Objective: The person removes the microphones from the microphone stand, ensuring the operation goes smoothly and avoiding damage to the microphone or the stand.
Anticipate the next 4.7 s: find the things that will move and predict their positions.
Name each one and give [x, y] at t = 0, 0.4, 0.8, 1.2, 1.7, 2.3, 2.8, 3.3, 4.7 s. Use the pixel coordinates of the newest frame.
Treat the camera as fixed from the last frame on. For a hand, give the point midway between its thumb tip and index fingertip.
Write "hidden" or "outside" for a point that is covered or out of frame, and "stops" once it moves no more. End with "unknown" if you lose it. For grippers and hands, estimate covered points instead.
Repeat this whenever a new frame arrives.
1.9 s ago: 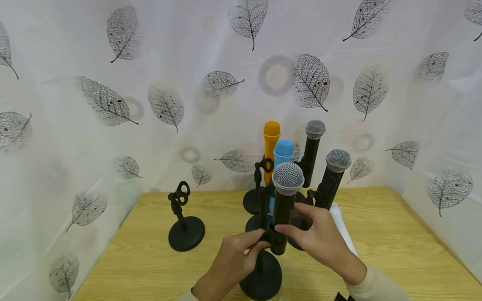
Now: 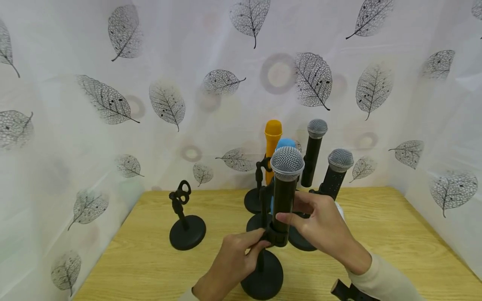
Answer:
smooth black microphone with silver mesh head: [284, 196] [286, 190] [318, 157] [345, 151] [359, 159] [372, 168] [377, 179] [374, 193] [369, 232]
black microphone stand with round base: [261, 260] [261, 260] [261, 260] [260, 260] [251, 258] [234, 257] [218, 257] [204, 259] [174, 261]
left hand: [270, 242] [269, 242] [270, 244] [269, 243] [258, 240] [238, 238] [219, 238] [202, 239] [165, 240]
right hand: [277, 206] [280, 200] [301, 181] [330, 170] [348, 174] [362, 182] [369, 189] [372, 195] [368, 228]

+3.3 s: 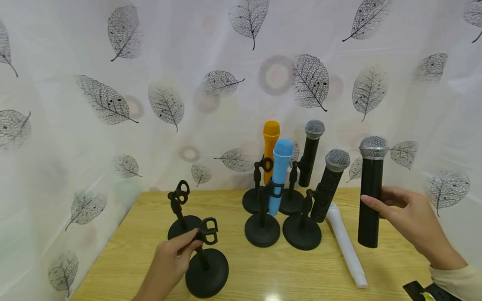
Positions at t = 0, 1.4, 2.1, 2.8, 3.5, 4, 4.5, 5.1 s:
smooth black microphone with silver mesh head: [371, 191] [366, 230] [364, 241] stops
black microphone stand with round base: [203, 258] [173, 260] [168, 259] stops
left hand: [201, 238] [164, 240] [160, 238] [160, 238] [155, 243] [177, 265] [229, 263] [256, 209]
right hand: [369, 194] [364, 227] [362, 236] [360, 240] [362, 238] [370, 228] [365, 225] [341, 234]

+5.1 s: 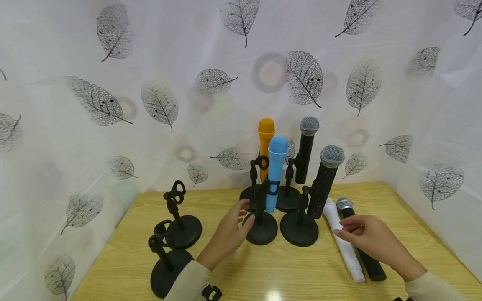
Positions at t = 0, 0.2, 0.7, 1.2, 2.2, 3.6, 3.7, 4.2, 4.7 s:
blue microphone: [275, 174] [275, 174] [275, 174] [275, 174] [272, 187] [270, 202] [270, 203] [270, 208] [270, 211]
black microphone stand with round base: [259, 213] [259, 213] [260, 213] [259, 213] [254, 228] [251, 244] [251, 245] [251, 250] [251, 253]
left hand: [252, 207] [256, 195] [264, 185] [263, 186] [259, 201] [256, 216] [256, 217] [256, 223] [257, 225]
right hand: [337, 230] [329, 234] [313, 238] [305, 241] [295, 227] [274, 207] [271, 207] [268, 211] [267, 213]

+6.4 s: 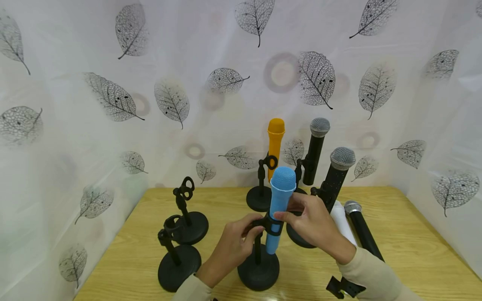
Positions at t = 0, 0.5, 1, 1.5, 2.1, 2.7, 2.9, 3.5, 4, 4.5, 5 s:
blue microphone: [278, 209] [277, 208] [280, 199] [280, 193] [295, 168] [338, 159] [351, 162] [388, 166] [406, 184] [400, 212] [392, 235]
black microphone stand with round base: [258, 252] [258, 251] [257, 251] [257, 252] [257, 251] [254, 249] [252, 244] [241, 226] [234, 217] [231, 212] [229, 208]
left hand: [265, 224] [265, 224] [265, 224] [265, 224] [265, 224] [260, 222] [257, 218] [243, 199] [235, 190] [231, 185] [228, 182]
right hand: [274, 211] [274, 208] [278, 200] [279, 194] [293, 170] [335, 158] [346, 160] [383, 161] [405, 171] [396, 195] [384, 219]

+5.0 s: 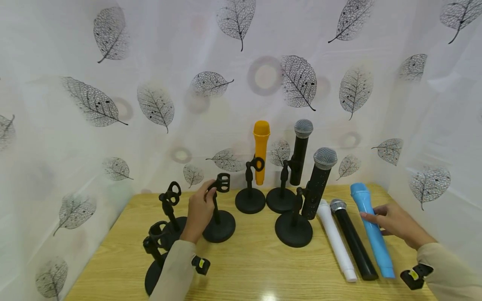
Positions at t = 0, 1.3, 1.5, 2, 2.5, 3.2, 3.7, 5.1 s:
blue microphone: [373, 230] [361, 238] [360, 238] [356, 230] stops
speckled black microphone with silver mesh head: [317, 183] [317, 183] [317, 183] [317, 183] [317, 183] [317, 183] [313, 186] [286, 205]
black microphone stand with round base: [294, 216] [294, 216] [294, 216] [294, 216] [294, 216] [295, 214] [288, 218] [260, 242]
left hand: [215, 185] [212, 183] [212, 188] [231, 198] [278, 206] [304, 199] [298, 204] [273, 222]
right hand: [366, 215] [361, 227] [362, 226] [367, 220] [363, 212] [347, 205] [339, 200] [287, 204]

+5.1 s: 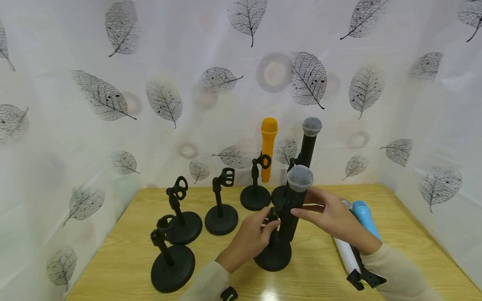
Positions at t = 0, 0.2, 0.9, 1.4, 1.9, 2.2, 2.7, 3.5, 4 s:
speckled black microphone with silver mesh head: [293, 203] [289, 205] [284, 208] [283, 209] [286, 204] [287, 201] [289, 195] [293, 190] [297, 186]
black microphone stand with round base: [273, 239] [269, 242] [265, 245] stops
left hand: [279, 219] [275, 223] [271, 226] [268, 229] stops
right hand: [294, 202] [287, 205] [280, 210] [280, 210] [282, 204] [282, 201] [285, 196] [290, 191] [294, 186]

